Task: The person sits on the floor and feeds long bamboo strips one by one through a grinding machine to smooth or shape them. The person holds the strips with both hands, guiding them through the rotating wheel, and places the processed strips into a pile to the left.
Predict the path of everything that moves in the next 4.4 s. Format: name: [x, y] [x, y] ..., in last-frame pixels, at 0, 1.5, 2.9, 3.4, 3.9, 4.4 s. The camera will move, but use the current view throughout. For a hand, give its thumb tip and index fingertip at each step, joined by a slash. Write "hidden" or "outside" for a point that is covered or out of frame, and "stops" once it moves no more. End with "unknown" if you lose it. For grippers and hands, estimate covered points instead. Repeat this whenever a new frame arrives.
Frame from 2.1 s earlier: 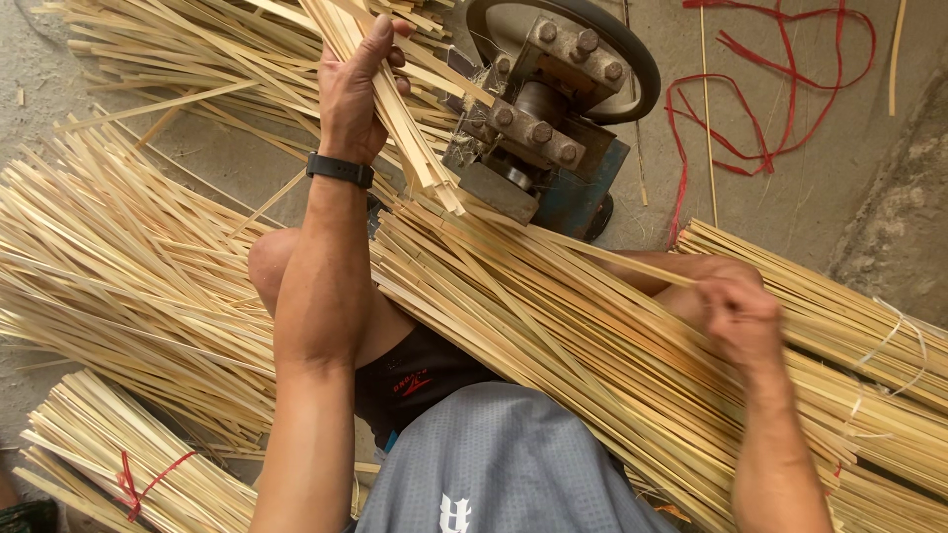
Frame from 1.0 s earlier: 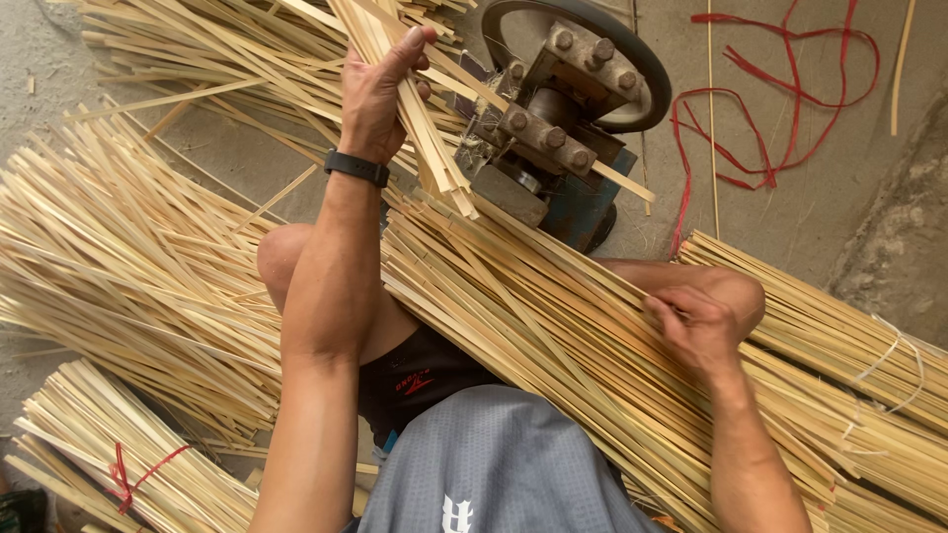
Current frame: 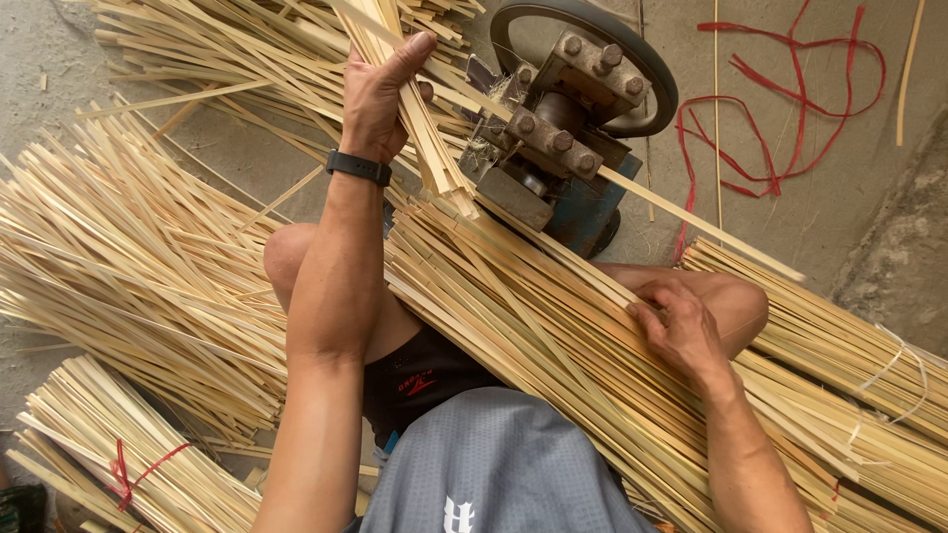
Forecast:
thick bunch of pale bamboo strips: [397, 77] [402, 79] [411, 82] [346, 86] [33, 284] [90, 289]
long bamboo strip: hidden hidden [631, 292] [607, 276] [595, 275] [659, 262]
left hand: [423, 45]/[407, 26] [410, 38]/[407, 31] [435, 55]/[418, 30] [328, 25]/[316, 22] [146, 300]/[106, 301] [216, 201]/[165, 189]
right hand: [640, 303]/[642, 290] [681, 318]/[689, 309] [666, 303]/[674, 284] [622, 292]/[630, 287] [612, 297]/[617, 280] [697, 291]/[701, 276]

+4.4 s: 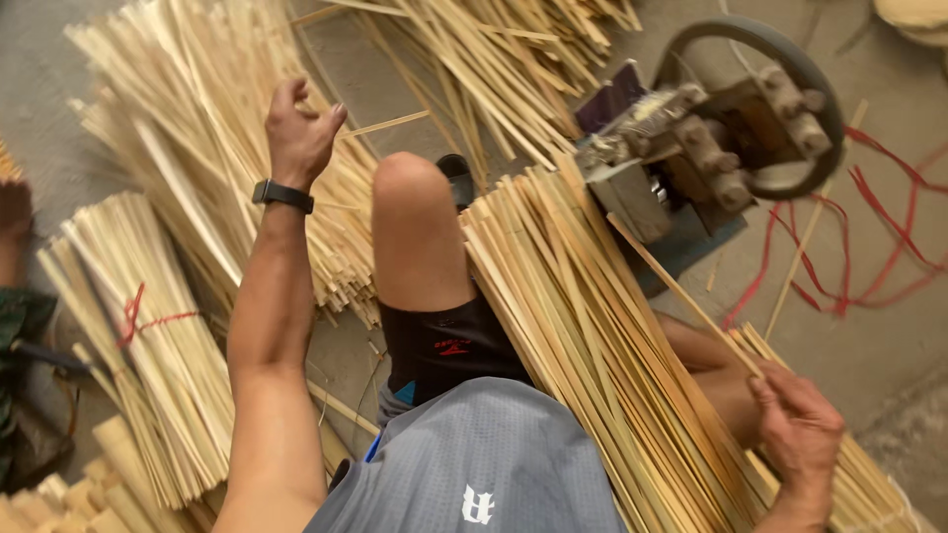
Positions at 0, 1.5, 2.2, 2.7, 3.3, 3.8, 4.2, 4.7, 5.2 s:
thin bunch of pale bamboo strips: hidden hidden [601, 60] [606, 68] [584, 53] [601, 59] [576, 54] [601, 67] [591, 58]
long bamboo strip: hidden [747, 357] [765, 301] [670, 119] hidden hidden hidden hidden hidden
long bamboo strip: hidden [741, 393] [720, 371] [729, 375] [777, 326] [667, 137] hidden hidden hidden
long bamboo strip: hidden hidden hidden hidden [726, 372] [732, 375] [754, 319] [735, 227] hidden
left hand: [341, 109]/[300, 79] outside [646, 35]/[639, 41] [637, 24]/[639, 41] outside [632, 17]/[633, 34] outside/[608, 9] [640, 17]/[635, 25] outside/[620, 14]
right hand: [754, 382]/[763, 370] [796, 412]/[816, 404] [778, 356]/[815, 344] [738, 393]/[743, 389] [787, 367]/[824, 357] [750, 415]/[762, 403] [815, 413]/[827, 415] [681, 377]/[681, 373] [786, 417]/[784, 411]

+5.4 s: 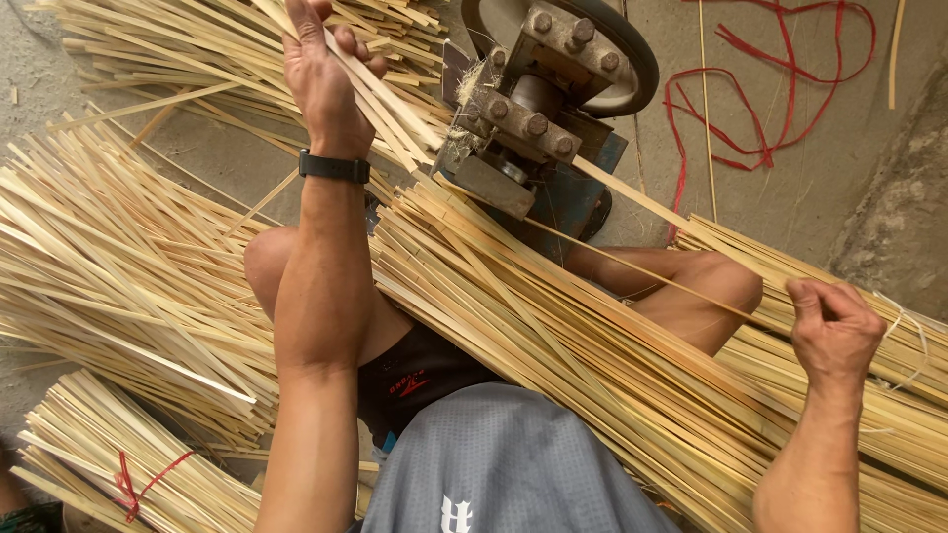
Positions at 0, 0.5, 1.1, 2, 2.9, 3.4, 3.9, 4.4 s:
thin bunch of pale bamboo strips: [348, 67] [379, 70] [346, 65] [375, 72] [356, 70] [384, 70] [360, 68] [369, 66]
long bamboo strip: [696, 231] [593, 164] hidden hidden hidden hidden hidden hidden
long bamboo strip: [681, 287] [651, 271] [639, 197] hidden hidden hidden hidden hidden
long bamboo strip: hidden hidden hidden hidden [695, 224] [604, 160] hidden hidden
long bamboo strip: hidden hidden hidden hidden hidden hidden [658, 204] [582, 163]
left hand: [295, 12]/[333, 11] [394, 24]/[397, 28] [318, 3]/[341, 11] [394, 20]/[394, 24] [350, 16]/[354, 19] [392, 17]/[400, 23] [340, 6]/[367, 8] [377, 18]/[378, 12]
right hand: [789, 287]/[790, 288] [637, 266]/[646, 247] [752, 275]/[767, 276] [604, 335]/[643, 292] [746, 260]/[750, 254] [645, 260]/[644, 257] [779, 266]/[783, 281] [640, 260]/[641, 256]

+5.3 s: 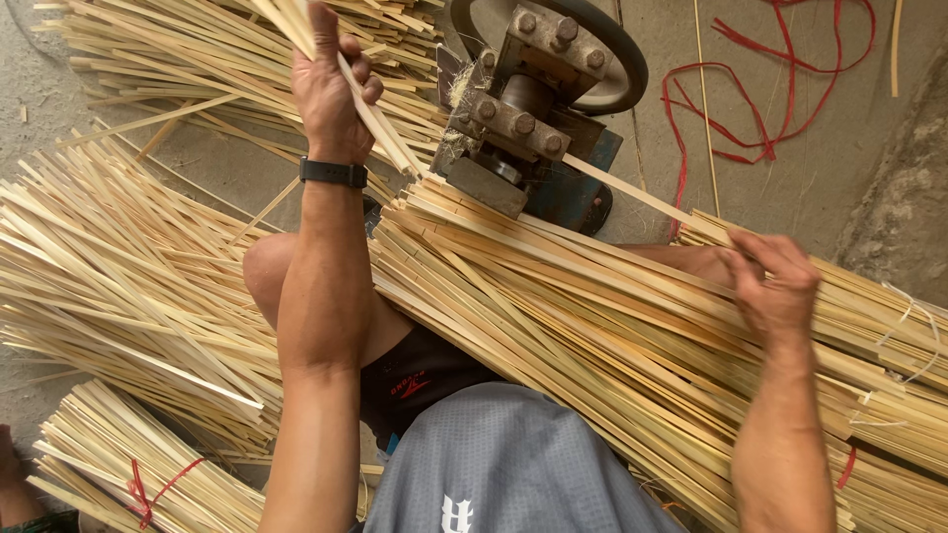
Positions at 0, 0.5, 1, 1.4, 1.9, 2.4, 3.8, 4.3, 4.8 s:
thin bunch of pale bamboo strips: [344, 71] [377, 75] [330, 75] [357, 76] [366, 76] [347, 75] [326, 78] [370, 76] [358, 77]
long bamboo strip: [689, 219] [493, 106] hidden hidden hidden hidden hidden hidden hidden
long bamboo strip: hidden hidden [680, 220] [582, 152] hidden hidden hidden hidden hidden
long bamboo strip: hidden hidden hidden hidden [654, 277] [692, 229] hidden hidden hidden
long bamboo strip: hidden hidden hidden hidden hidden hidden [633, 191] [435, 85] hidden
left hand: [314, 20]/[335, 17] [390, 25]/[388, 22] [282, 15]/[306, 1] [360, 22]/[357, 16] [365, 16]/[370, 19] [322, 22]/[340, 23] [278, 24]/[302, 26] [381, 27]/[376, 20] [342, 13]/[353, 20]
right hand: [720, 246]/[728, 235] [670, 262]/[668, 265] [722, 236]/[726, 233] [632, 267]/[636, 258] [670, 290]/[673, 280] [762, 272]/[774, 268] [661, 238]/[672, 220] [629, 299]/[642, 276] [653, 293]/[659, 283]

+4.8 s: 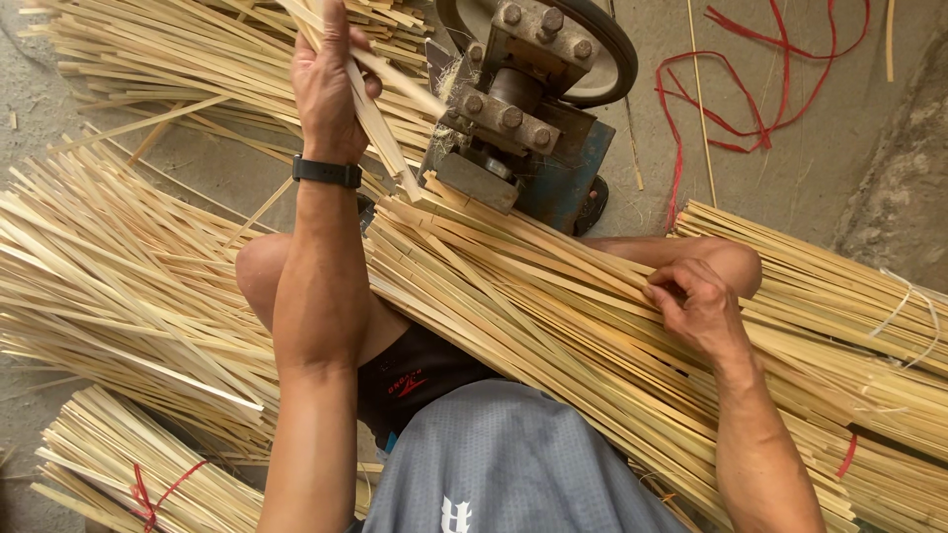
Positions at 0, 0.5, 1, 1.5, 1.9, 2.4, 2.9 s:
long bamboo strip: [644, 281] [702, 250] [596, 170] hidden hidden hidden hidden
long bamboo strip: hidden hidden hidden [679, 262] [662, 206] [476, 104] hidden
long bamboo strip: hidden hidden hidden hidden hidden [642, 272] [700, 251]
left hand: [328, 13]/[340, 19] [336, 31]/[338, 16] [376, 36]/[365, 20] [356, 26]/[362, 24] [285, 22]/[306, 25] [364, 38]/[351, 16] [289, 19]/[316, 21]
right hand: [649, 287]/[654, 278] [787, 277]/[781, 283] [648, 255]/[654, 237] [724, 261]/[724, 269] [681, 223]/[687, 214] [618, 285]/[627, 275] [741, 269]/[749, 259]

